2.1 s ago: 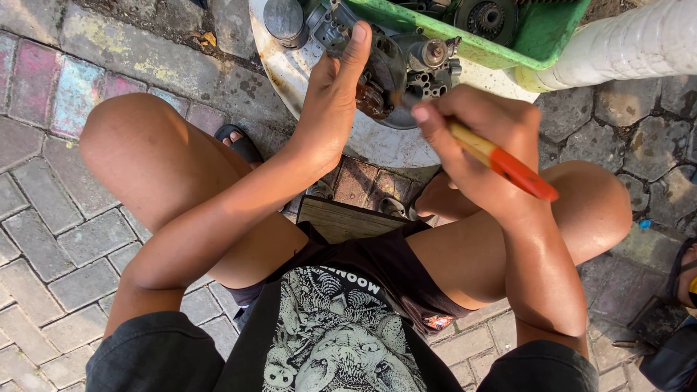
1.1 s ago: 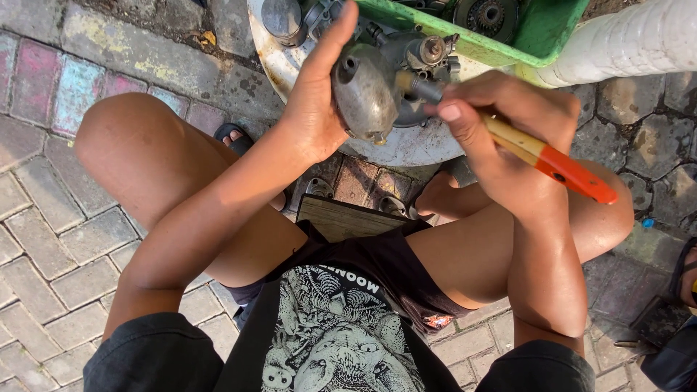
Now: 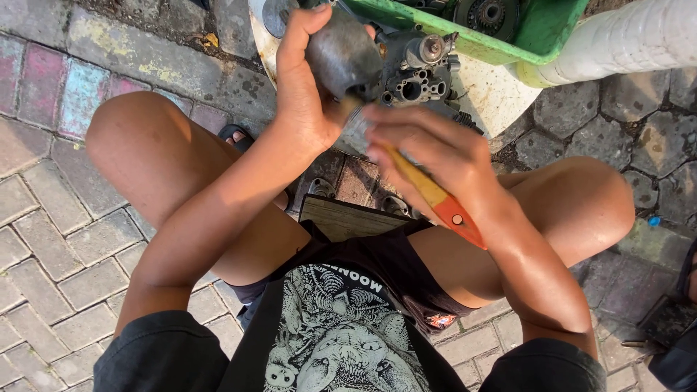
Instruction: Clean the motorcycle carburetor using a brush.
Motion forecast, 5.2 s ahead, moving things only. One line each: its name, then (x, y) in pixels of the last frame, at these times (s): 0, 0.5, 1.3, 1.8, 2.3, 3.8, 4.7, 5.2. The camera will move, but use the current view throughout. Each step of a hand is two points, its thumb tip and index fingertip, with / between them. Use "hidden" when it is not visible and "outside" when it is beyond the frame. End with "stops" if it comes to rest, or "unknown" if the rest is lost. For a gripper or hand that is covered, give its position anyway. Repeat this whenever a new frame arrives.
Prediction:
paintbrush with orange-tipped wooden handle: (412, 174) (430, 158) (408, 167) (412, 163) (434, 143) (495, 143) (542, 112) (500, 156)
gray metal carburetor top cover with spring and rusty pulley: (343, 54) (350, 50) (329, 52) (326, 61) (311, 61) (346, 61) (337, 66) (362, 106)
left hand: (324, 12)/(345, 24) (336, 19)/(360, 8) (312, 9)/(324, 8) (309, 15)/(325, 18) (280, 5)/(298, 13) (337, 20)/(363, 22) (335, 43)/(384, 46) (348, 68)/(407, 90)
right hand: (372, 149)/(369, 135) (381, 138)/(380, 125) (371, 139)/(370, 137) (370, 129)/(370, 127) (379, 108)/(380, 107) (431, 111)/(429, 107) (486, 96)/(496, 82) (426, 139)/(433, 118)

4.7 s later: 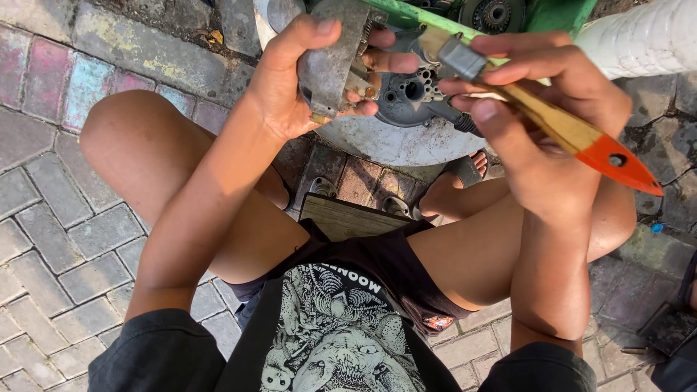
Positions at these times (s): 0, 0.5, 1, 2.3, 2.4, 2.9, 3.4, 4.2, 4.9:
paintbrush with orange-tipped wooden handle: (541, 111) (497, 155) (432, 184) (427, 197) (440, 186) (421, 176) (430, 182) (413, 176) (416, 159)
gray metal carburetor top cover with spring and rusty pulley: (338, 61) (361, 101) (362, 109) (355, 90) (362, 89) (366, 116) (373, 119) (350, 82) (334, 75)
left hand: (335, 37)/(386, 42) (348, 62)/(406, 86) (383, 54)/(388, 74) (368, 67)/(388, 82) (368, 67)/(393, 80) (381, 81)/(397, 99) (390, 94)/(399, 119) (381, 96)/(373, 80) (359, 70)/(359, 66)
right hand: (485, 93)/(496, 79) (424, 135)/(431, 115) (396, 168)/(390, 153) (392, 171)/(394, 166) (403, 158)/(409, 149) (387, 147)/(393, 132) (387, 152)/(398, 154) (383, 168)/(386, 163) (380, 165)/(387, 163)

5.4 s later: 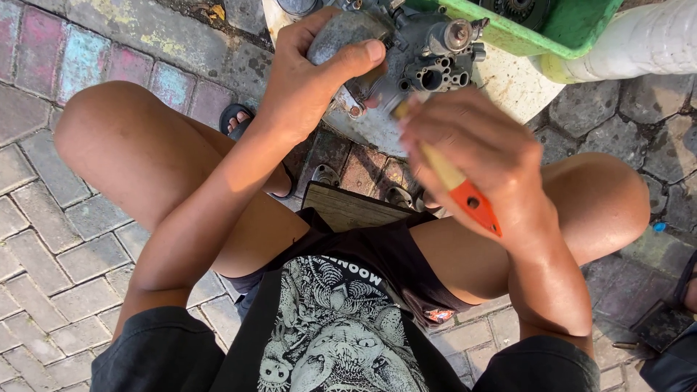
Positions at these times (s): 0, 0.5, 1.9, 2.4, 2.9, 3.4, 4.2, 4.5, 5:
paintbrush with orange-tipped wooden handle: (433, 157) (437, 160) (449, 195) (450, 199) (437, 172) (420, 178) (447, 158) (447, 155) (452, 156)
gray metal carburetor top cover with spring and rusty pulley: (348, 54) (348, 55) (351, 51) (351, 50) (355, 56) (357, 59) (367, 58) (364, 54) (360, 54)
left hand: (378, 51)/(377, 47) (377, 48)/(376, 50) (379, 47)/(377, 47) (384, 47)/(384, 42) (386, 54)/(384, 57) (381, 52)/(386, 50) (392, 67)/(382, 42) (385, 65)/(350, 10) (375, 63)/(348, 16)
right hand: (394, 151)/(397, 140) (397, 152)/(403, 143) (423, 172)/(418, 177) (419, 183)/(412, 188) (404, 161)/(404, 152) (399, 167)/(402, 164) (413, 147)/(408, 142) (409, 152)/(405, 150) (419, 136)/(419, 129)

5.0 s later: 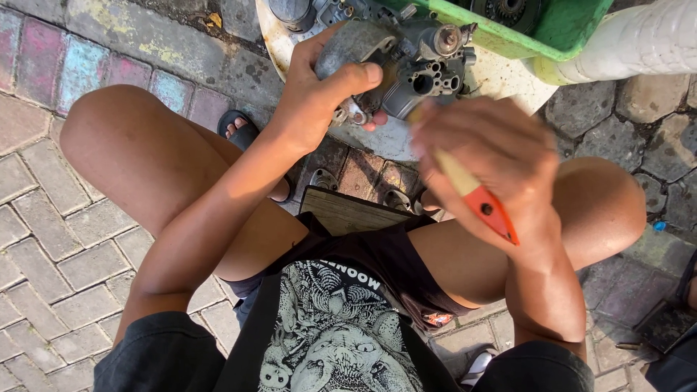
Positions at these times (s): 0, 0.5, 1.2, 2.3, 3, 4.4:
paintbrush with orange-tipped wooden handle: (448, 163) (440, 170) (450, 159) (461, 149) (473, 138) (497, 107)
left hand: (371, 73)/(345, 26) (379, 78)/(382, 47) (385, 81)/(373, 46) (379, 75)/(373, 33) (351, 60)/(378, 70) (362, 64)/(350, 20)
right hand: (415, 144)/(414, 138) (417, 145)/(419, 139) (420, 135)/(423, 128) (422, 130)/(423, 123) (441, 124)/(442, 110) (468, 84)/(465, 79)

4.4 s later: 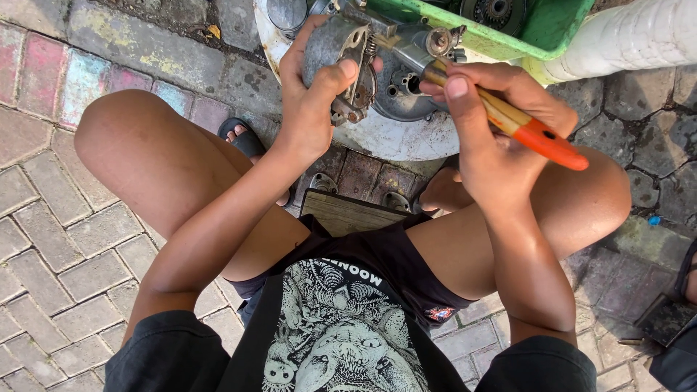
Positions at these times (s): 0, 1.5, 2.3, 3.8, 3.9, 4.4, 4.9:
paintbrush with orange-tipped wooden handle: (479, 101) (434, 164) (405, 178) (423, 172) (432, 151) stops
gray metal carburetor top cover with spring and rusty pulley: (340, 65) (356, 81) (349, 97) (337, 99) stops
left hand: (353, 66)/(340, 26) (343, 44)/(372, 51) (327, 51)/(383, 69) (312, 57)/(363, 69) (314, 57)/(354, 63) (311, 59)/(358, 68) (308, 59)/(370, 68)
right hand: (451, 80)/(449, 76) (408, 143)/(407, 140) (381, 166)/(382, 160) (395, 160)/(394, 153) (401, 147)/(402, 140) (403, 151)/(408, 145) (399, 170)/(400, 157)

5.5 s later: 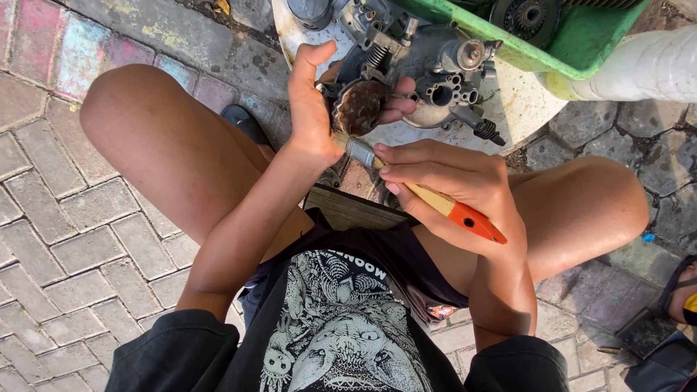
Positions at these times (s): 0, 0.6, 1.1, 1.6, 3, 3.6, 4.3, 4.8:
paintbrush with orange-tipped wooden handle: (419, 189) (467, 131) (478, 148) (457, 166) (484, 152) (447, 168) (467, 171) (451, 190)
left hand: (332, 47)/(396, 72) (336, 48)/(386, 61) (337, 50)/(386, 76) (338, 44)/(408, 71) (336, 35)/(400, 61) (302, 25)/(389, 79) (337, 47)/(391, 84) (351, 59)/(395, 54)
right hand: (401, 178)/(395, 168) (438, 136)/(437, 121) (443, 145)/(447, 137) (431, 157)/(429, 148) (449, 139)/(446, 131) (422, 156)/(415, 146) (444, 150)/(444, 143) (420, 171)/(418, 158)

